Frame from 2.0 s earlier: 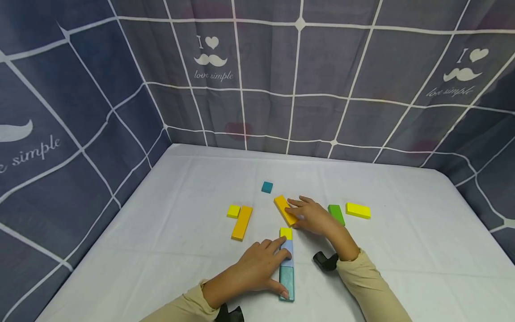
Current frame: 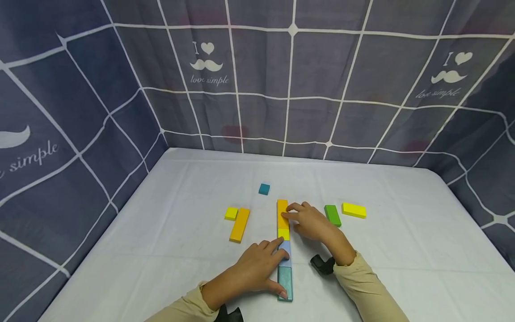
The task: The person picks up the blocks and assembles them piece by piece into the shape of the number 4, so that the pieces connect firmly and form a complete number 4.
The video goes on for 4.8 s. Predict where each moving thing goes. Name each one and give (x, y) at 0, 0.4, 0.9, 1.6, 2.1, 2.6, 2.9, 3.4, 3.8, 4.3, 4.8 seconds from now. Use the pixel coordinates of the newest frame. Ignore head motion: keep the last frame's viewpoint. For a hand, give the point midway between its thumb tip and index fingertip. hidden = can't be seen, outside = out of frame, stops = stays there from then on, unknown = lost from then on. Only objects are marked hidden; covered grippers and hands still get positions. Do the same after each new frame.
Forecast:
yellow rectangular block: (354, 210) (354, 210) (354, 210) (345, 209) (327, 208) (315, 212) (314, 216) (318, 218) (316, 221) (308, 232) (302, 236)
green rectangular block: (332, 215) (332, 215) (332, 215) (331, 211) (318, 208) (305, 207) stops
right hand: (286, 224) (290, 225) (316, 217) (337, 210) (320, 209) (311, 215) (310, 219) (318, 220) (317, 223) (308, 235) (303, 239)

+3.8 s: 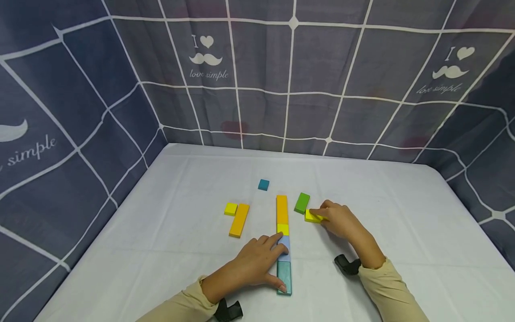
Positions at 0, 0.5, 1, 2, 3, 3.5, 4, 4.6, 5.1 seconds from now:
yellow rectangular block: (315, 216) (307, 228) (301, 232) (300, 231) (300, 232) (295, 235) stops
right hand: (316, 219) (308, 230) (302, 235) (300, 236) (299, 237) (299, 237) (286, 236) (285, 243) (283, 244)

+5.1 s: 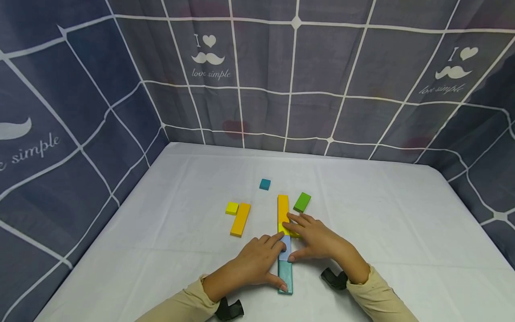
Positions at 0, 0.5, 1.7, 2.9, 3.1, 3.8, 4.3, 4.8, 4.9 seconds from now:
green rectangular block: (303, 202) (303, 202) (303, 202) (303, 202) (303, 202) (304, 203) (304, 202) (290, 188) (287, 187)
left hand: (285, 273) (285, 274) (283, 264) (299, 199) (300, 197) (302, 203) (303, 202) (291, 189) (287, 188)

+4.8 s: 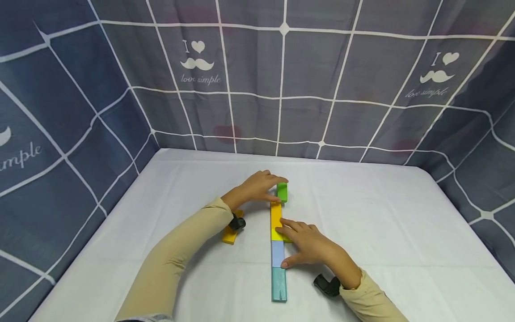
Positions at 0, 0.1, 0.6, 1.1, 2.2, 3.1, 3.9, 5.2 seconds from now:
green rectangular block: (282, 192) (279, 191) (256, 211) (255, 228) (255, 238) (256, 237) stops
left hand: (283, 193) (279, 192) (256, 213) (254, 231) (246, 247) (255, 240) (259, 238) (246, 235)

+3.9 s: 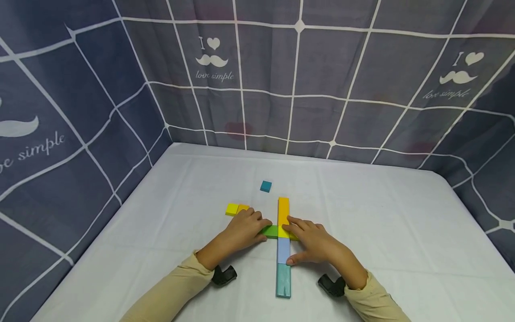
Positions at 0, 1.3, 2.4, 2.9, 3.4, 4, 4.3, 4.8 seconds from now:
long orange block: (243, 208) hidden (240, 222) (240, 221) (242, 215) (245, 206) stops
left hand: (267, 235) (254, 231) (238, 227) (238, 226) (240, 222) (237, 216) (237, 213) (232, 212)

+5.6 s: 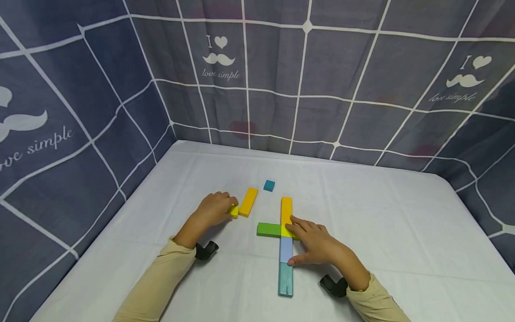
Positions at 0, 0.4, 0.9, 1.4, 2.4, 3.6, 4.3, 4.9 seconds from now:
long orange block: (249, 201) (249, 201) (249, 201) (249, 201) (249, 201) (255, 203) (257, 204) (259, 206)
small yellow square block: (233, 211) (242, 216) (250, 225) stops
left hand: (232, 215) (239, 221) (247, 230) (247, 231) (246, 226) (251, 223) unknown

